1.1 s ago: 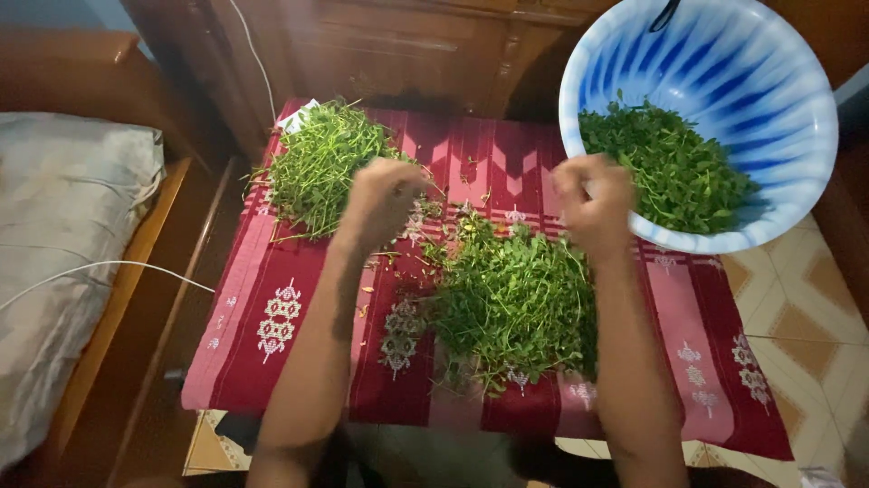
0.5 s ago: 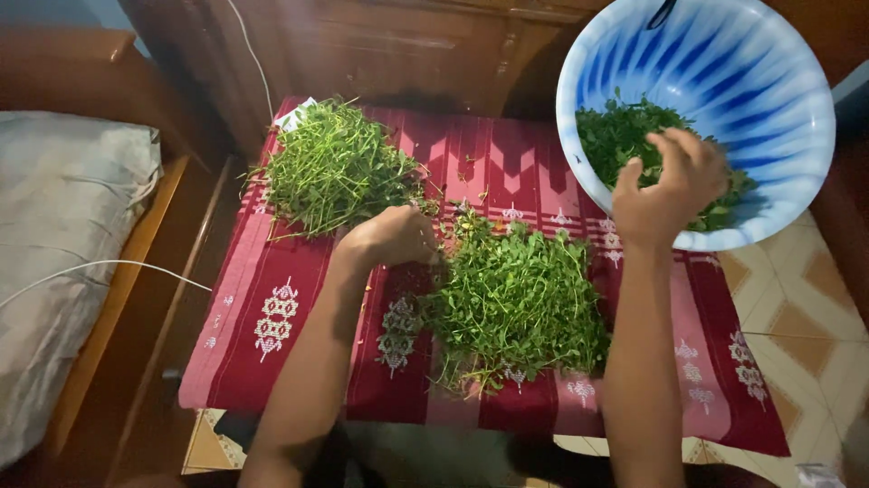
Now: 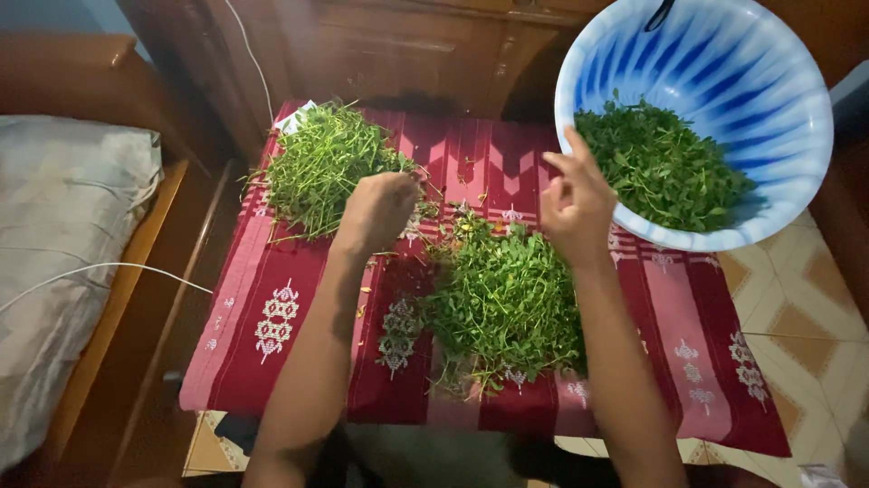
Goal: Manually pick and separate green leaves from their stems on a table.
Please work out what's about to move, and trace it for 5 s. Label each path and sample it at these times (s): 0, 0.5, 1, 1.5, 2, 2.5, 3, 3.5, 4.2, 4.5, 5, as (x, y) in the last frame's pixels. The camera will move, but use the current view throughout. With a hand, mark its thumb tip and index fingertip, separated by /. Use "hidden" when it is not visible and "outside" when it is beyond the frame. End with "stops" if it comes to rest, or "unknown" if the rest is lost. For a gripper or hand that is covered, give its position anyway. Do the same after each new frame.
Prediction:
thin green sprig: (415, 198) (461, 212) (477, 201) (478, 206) (478, 214) (479, 214) (341, 155) hidden hidden hidden hidden
thin green sprig: hidden hidden hidden hidden hidden hidden hidden hidden (472, 244) (483, 234) (486, 211)
left hand: (413, 193)/(418, 198) (449, 201)/(451, 209) (438, 189)/(443, 186) (475, 210)/(480, 209) (476, 219)/(477, 211) (474, 223)/(479, 215) (348, 155)/(350, 142) (433, 201)/(438, 206) (451, 211)/(454, 209) (480, 250)/(480, 254) (467, 227)/(473, 230)
right hand: (556, 178)/(548, 157) (474, 226)/(477, 210) (494, 207)/(493, 210) (485, 210)/(487, 216) (480, 218)/(488, 222) (484, 218)/(494, 223) (649, 149)/(646, 144) (590, 168)/(589, 163) (475, 257)/(474, 250) (486, 237)/(484, 231) (504, 212)/(498, 191)

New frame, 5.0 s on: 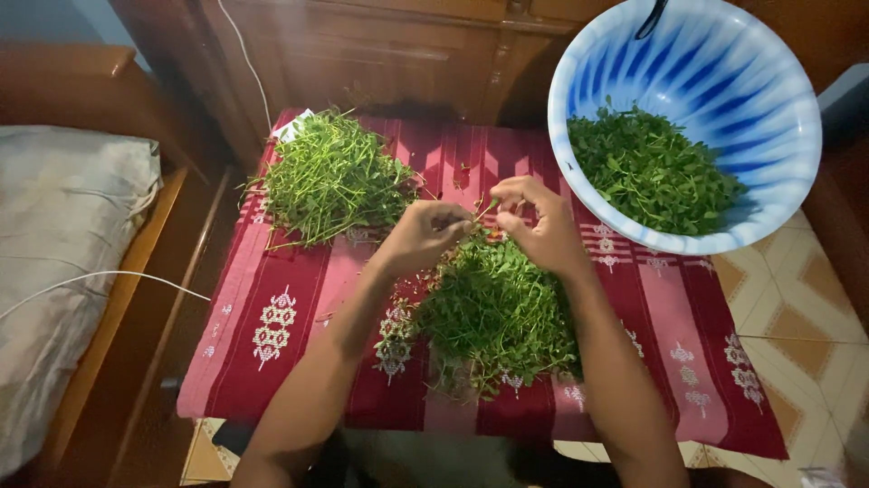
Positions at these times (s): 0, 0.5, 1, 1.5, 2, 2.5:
thin green sprig: (483, 213) (483, 226) (359, 173) hidden hidden hidden
leafy green sprig: hidden hidden hidden (467, 238) (484, 223) (478, 212)
left hand: (465, 229)/(471, 232) (470, 231)/(477, 234) (384, 163)/(381, 168) (462, 233)/(438, 254) (468, 240)/(472, 243) (463, 223)/(464, 231)
right hand: (502, 214)/(495, 193) (494, 229)/(496, 227) (634, 156)/(636, 159) (617, 162)/(625, 152) (539, 195)/(538, 192) (481, 260)/(483, 248)

